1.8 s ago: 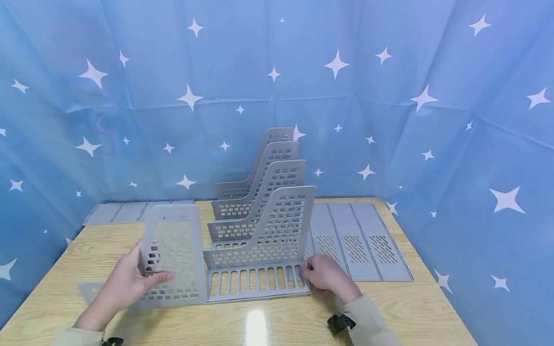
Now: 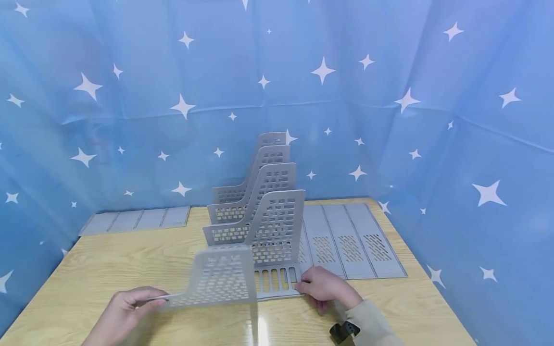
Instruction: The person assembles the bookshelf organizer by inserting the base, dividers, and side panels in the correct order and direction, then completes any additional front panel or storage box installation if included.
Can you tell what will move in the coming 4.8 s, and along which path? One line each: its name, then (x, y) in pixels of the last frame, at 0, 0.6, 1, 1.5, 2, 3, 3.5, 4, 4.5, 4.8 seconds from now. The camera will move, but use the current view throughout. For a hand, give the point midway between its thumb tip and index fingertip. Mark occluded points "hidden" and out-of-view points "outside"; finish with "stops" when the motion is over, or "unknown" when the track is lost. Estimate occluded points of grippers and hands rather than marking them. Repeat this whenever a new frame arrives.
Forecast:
gray file organizer base with dividers: (260, 223) (258, 224) (258, 224) (257, 224) (240, 208) (203, 230) stops
gray L-shaped perforated side panel: (217, 283) (271, 274) (270, 272) (270, 273) (251, 240) (191, 291) stops
wide gray back panel with vents: (350, 240) (350, 240) (350, 240) (350, 240) (350, 240) (322, 244) (322, 243) (323, 242) (337, 254) (333, 265)
left hand: (171, 297) (224, 294) (219, 277) (219, 266) (185, 232) (166, 227) (167, 220) (164, 209) (163, 203) (159, 204)

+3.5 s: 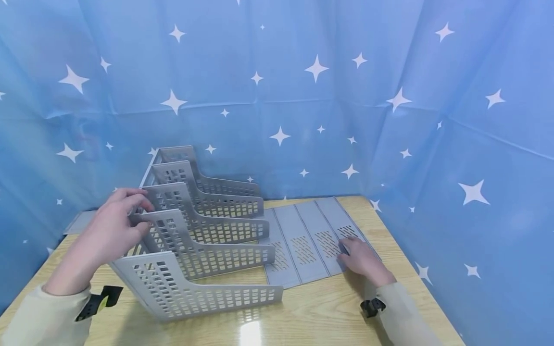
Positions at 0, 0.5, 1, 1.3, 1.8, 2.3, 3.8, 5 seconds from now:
gray L-shaped perforated side panel: (179, 293) (178, 293) (180, 291) (177, 291) (169, 291) (169, 290) (170, 290) (171, 301)
wide gray back panel with vents: (313, 240) (314, 239) (328, 252) (324, 263) (314, 244) (296, 241) (306, 248) (306, 248)
left hand: (156, 217) (153, 207) (152, 201) (148, 201) (142, 202) (144, 200) (149, 197) (150, 196)
right hand: (346, 248) (347, 246) (356, 273) (339, 261) (323, 246) (310, 243) (286, 299) (285, 280)

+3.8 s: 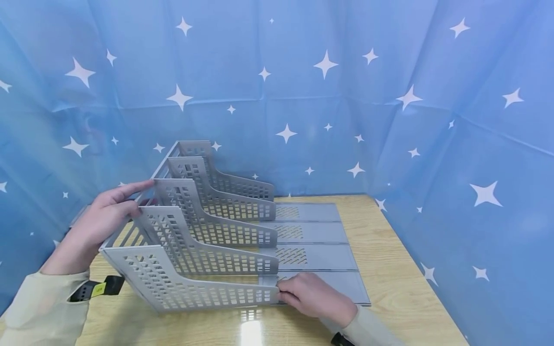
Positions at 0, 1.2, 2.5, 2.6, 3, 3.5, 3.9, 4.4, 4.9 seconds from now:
gray L-shaped perforated side panel: (173, 287) (174, 299) (173, 298) (173, 299) (173, 299) stops
right hand: (290, 300) (289, 280) unknown

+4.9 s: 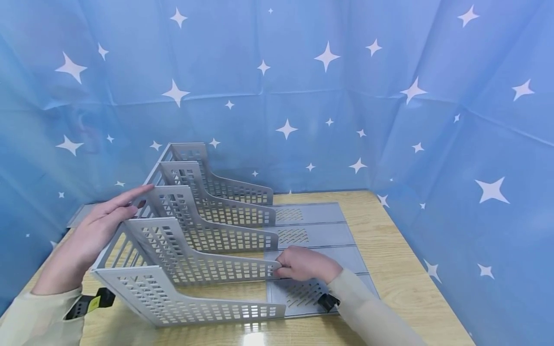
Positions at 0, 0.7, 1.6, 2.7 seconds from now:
gray file organizer base with dividers: (196, 235) (196, 236) (197, 242) (199, 249)
gray L-shaped perforated side panel: (171, 305) (173, 304) (172, 317) (163, 320)
left hand: (149, 192) (150, 192) (147, 196) (163, 191)
right hand: (288, 275) (301, 314) (304, 270) (290, 212)

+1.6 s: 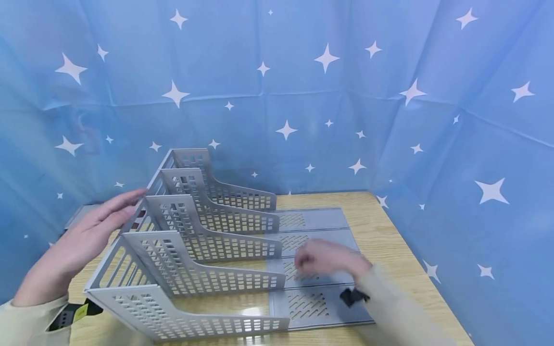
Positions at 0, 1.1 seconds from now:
left hand: (146, 197) (162, 193)
right hand: (304, 274) (290, 215)

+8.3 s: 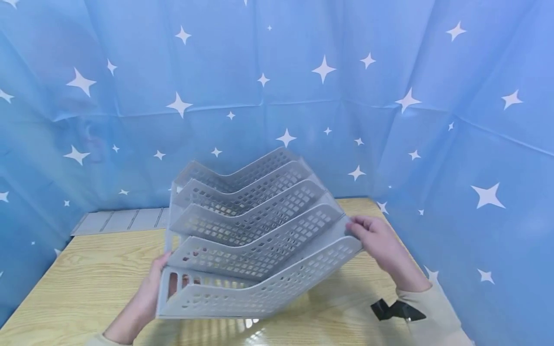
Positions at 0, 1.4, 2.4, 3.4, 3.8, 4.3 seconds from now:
gray file organizer base with dividers: (242, 235) (269, 250) (276, 256) stops
gray L-shaped perforated side panel: (268, 290) (337, 249) (340, 247) stops
wide gray back panel with vents: (307, 216) (292, 193) (276, 197) stops
right hand: (351, 225) (338, 162) (327, 170) stops

